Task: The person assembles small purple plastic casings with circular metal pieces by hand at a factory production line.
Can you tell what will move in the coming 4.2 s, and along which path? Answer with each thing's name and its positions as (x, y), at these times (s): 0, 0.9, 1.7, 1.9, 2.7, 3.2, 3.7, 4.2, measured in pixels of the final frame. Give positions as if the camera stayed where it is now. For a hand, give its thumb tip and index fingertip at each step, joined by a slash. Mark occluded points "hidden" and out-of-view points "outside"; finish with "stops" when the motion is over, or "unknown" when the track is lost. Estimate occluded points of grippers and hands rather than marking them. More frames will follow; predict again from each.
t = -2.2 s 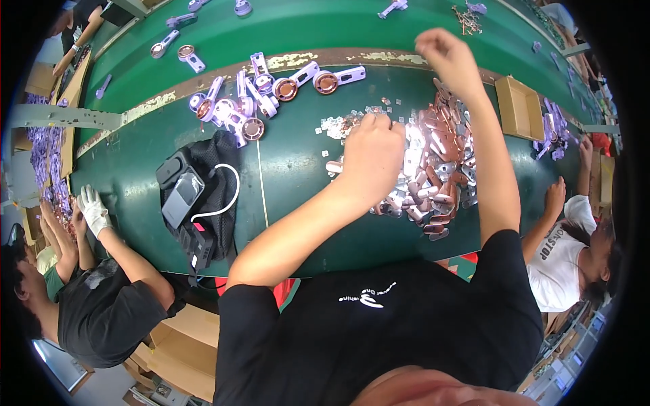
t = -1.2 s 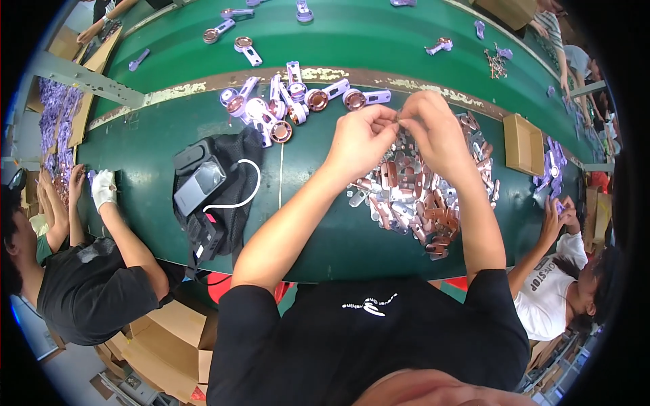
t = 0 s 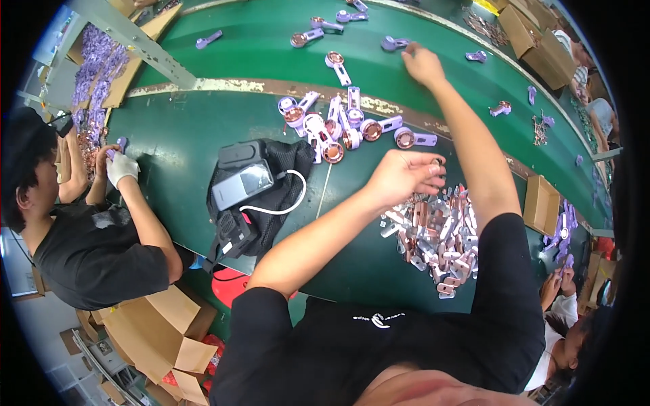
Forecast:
purple plastic casing with copper ring: (394, 44) (422, 83) (427, 140) (421, 139) (434, 139) (489, 123) (533, 111) (533, 111)
shiny oblong metal plate: (437, 167) (420, 155) (422, 158) hidden hidden hidden hidden hidden
left hand: (438, 169)/(444, 163) (415, 143)/(426, 151) (423, 151)/(427, 151) (423, 156)/(421, 151) (426, 152)/(413, 134) (393, 198)/(401, 186) (381, 222)/(390, 215) (413, 175)/(414, 162)
right hand: (402, 57)/(409, 50) (415, 76)/(420, 65) (423, 136)/(433, 122) (419, 140)/(428, 125) (427, 145)/(431, 121) (463, 146)/(463, 139) (443, 170)/(443, 164) (441, 169)/(445, 161)

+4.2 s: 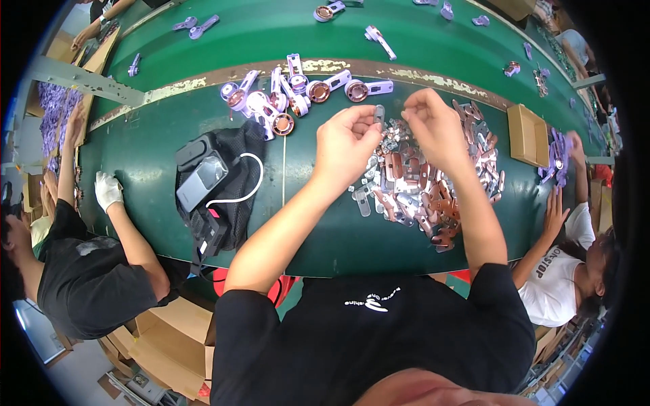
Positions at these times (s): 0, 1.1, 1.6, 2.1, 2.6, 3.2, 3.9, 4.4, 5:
purple plastic casing with copper ring: (380, 41) (380, 41) (400, 60) (369, 109) (361, 106) (379, 71) outside (476, 56) (476, 56)
purple plastic casing with copper ring: (328, 11) (328, 11) (328, 11) (328, 11) (328, 11) (328, 11) hidden hidden (454, 89)
left hand: (377, 127)/(376, 113) (378, 113)/(376, 111) (368, 114)/(378, 109) (357, 106)/(385, 112) (379, 128)/(378, 125) (376, 117)/(354, 99) (362, 120)/(360, 118) (368, 126)/(366, 123) (387, 153)/(402, 144)
right hand: (407, 114)/(410, 106) (420, 54)/(426, 41) (405, 53)/(399, 34) (375, 100)/(370, 77) (374, 114)/(367, 86) (391, 69)/(398, 50) (421, 4)/outside (397, 51)/(395, 44) (434, 46)/(429, 48)

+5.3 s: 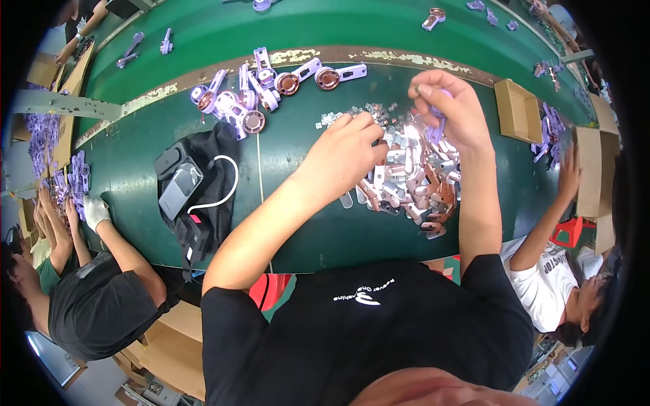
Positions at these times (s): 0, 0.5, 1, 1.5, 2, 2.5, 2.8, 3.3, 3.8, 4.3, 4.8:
purple plastic casing with copper ring: (437, 117) (445, 133) (440, 127) (401, 137) (389, 150) (347, 145) (345, 136) (340, 127) (341, 128) (362, 107) (406, 18)
shiny oblong metal plate: hidden (392, 138) (389, 118) (379, 107) (368, 117) (366, 136) (364, 135) hidden hidden hidden hidden
left hand: (371, 160)/(383, 153) (378, 165)/(385, 156) (380, 132)/(385, 117) (379, 120)/(378, 107) (362, 111)/(362, 107) (360, 125)/(370, 121) (345, 109)/(373, 118) (361, 122)/(374, 119) (374, 138)/(371, 129) (377, 133)/(364, 118) (344, 123)/(339, 116)
right hand: (423, 87)/(416, 83) (419, 123)/(414, 96) (420, 113)/(416, 105) (388, 111)/(391, 108) (385, 112)/(388, 106) (375, 83)/(348, 65) (364, 75)/(341, 63) (358, 75)/(340, 67) (351, 97)/(338, 89) (369, 61)/(351, 45) (376, 6)/outside

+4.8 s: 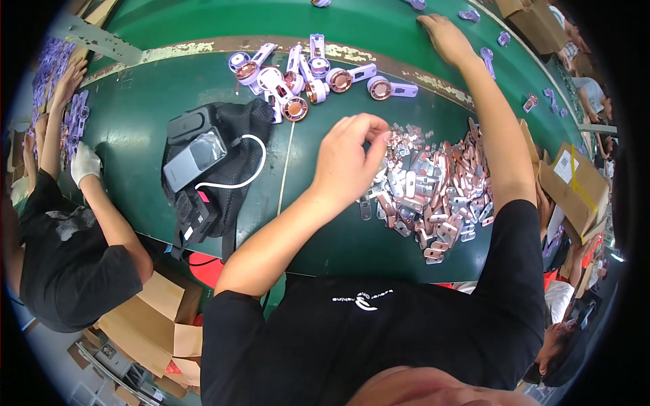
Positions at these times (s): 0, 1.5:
left hand: (384, 136)/(380, 128) (379, 163)/(380, 154)
right hand: (431, 31)/(422, 17) (401, 170)/(403, 159)

